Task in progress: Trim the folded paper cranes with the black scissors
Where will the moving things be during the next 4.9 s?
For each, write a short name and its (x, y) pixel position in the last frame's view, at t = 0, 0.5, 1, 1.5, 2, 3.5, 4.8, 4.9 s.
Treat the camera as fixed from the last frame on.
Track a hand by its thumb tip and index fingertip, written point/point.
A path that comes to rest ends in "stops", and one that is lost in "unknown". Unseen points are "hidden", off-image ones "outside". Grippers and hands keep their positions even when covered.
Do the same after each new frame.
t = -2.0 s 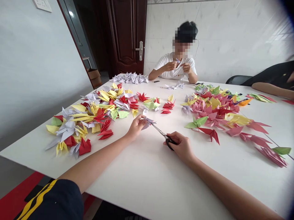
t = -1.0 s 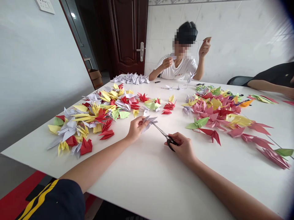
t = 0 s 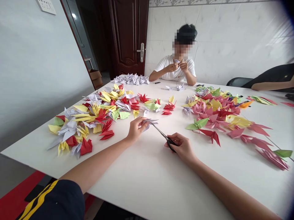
left hand: (150, 122)/(150, 122) (149, 122)/(150, 122) (149, 122)/(150, 122) (150, 122)/(149, 122) (150, 123)/(150, 122) (149, 123)/(150, 122) (147, 121)/(144, 117) (146, 121)/(148, 118)

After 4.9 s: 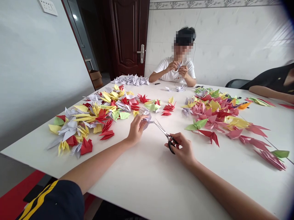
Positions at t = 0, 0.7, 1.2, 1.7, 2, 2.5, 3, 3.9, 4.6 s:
black-handled scissors: (168, 136) (165, 138) (165, 137) (165, 137) (165, 138) (165, 138) (165, 138) (166, 139) (170, 127)
pale lavender paper crane: (147, 119) (148, 122) (149, 124) (149, 126) (149, 125) (150, 125) (149, 125) (149, 125) (157, 114)
left hand: (146, 121)/(148, 118) (149, 124)/(151, 116) (149, 125)/(152, 118) (149, 124)/(147, 113) (149, 124)/(146, 114) (149, 124)/(146, 114) (148, 124)/(147, 115) (148, 125)/(148, 117) (156, 116)/(157, 112)
right hand: (167, 143)/(170, 138) (168, 145)/(168, 140) (168, 144)/(168, 139) (167, 143)/(167, 139) (168, 144)/(167, 139) (167, 144)/(167, 140) (166, 145)/(167, 140) (165, 143)/(166, 140) (169, 130)/(171, 129)

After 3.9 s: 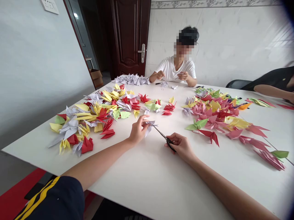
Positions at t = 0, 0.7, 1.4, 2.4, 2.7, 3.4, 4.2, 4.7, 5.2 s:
black-handled scissors: (166, 138) (170, 127) (169, 124) stops
pale lavender paper crane: (150, 125) (157, 114) (156, 112) (157, 112) (157, 112) stops
left hand: (149, 124)/(148, 117) (156, 115)/(158, 112) (154, 112)/(157, 109) (155, 113)/(158, 108) (156, 112)/(158, 109) (155, 112)/(159, 108) (156, 112)/(158, 107) (155, 110)/(157, 106) (154, 110)/(155, 105)
right hand: (165, 143)/(166, 139) (169, 130)/(171, 129) (171, 129)/(170, 126) stops

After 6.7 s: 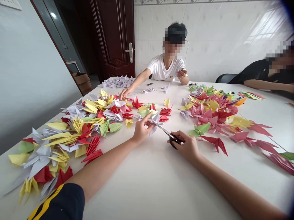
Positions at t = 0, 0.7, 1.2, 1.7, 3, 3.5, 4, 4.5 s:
black-handled scissors: (170, 134) (169, 135) (169, 135) (182, 128) (180, 125) (178, 127) stops
left hand: (155, 124)/(152, 112) (155, 125)/(153, 112) (155, 125)/(153, 114) (155, 123)/(152, 118) (165, 95)/(161, 88) (123, 112)/(126, 112) (109, 118)/(113, 112) (111, 107)/(110, 103)
right hand: (171, 140)/(172, 137) (170, 140)/(172, 136) (171, 141)/(172, 137) (177, 135)/(184, 128) (177, 128)/(182, 126) (175, 131)/(180, 128) stops

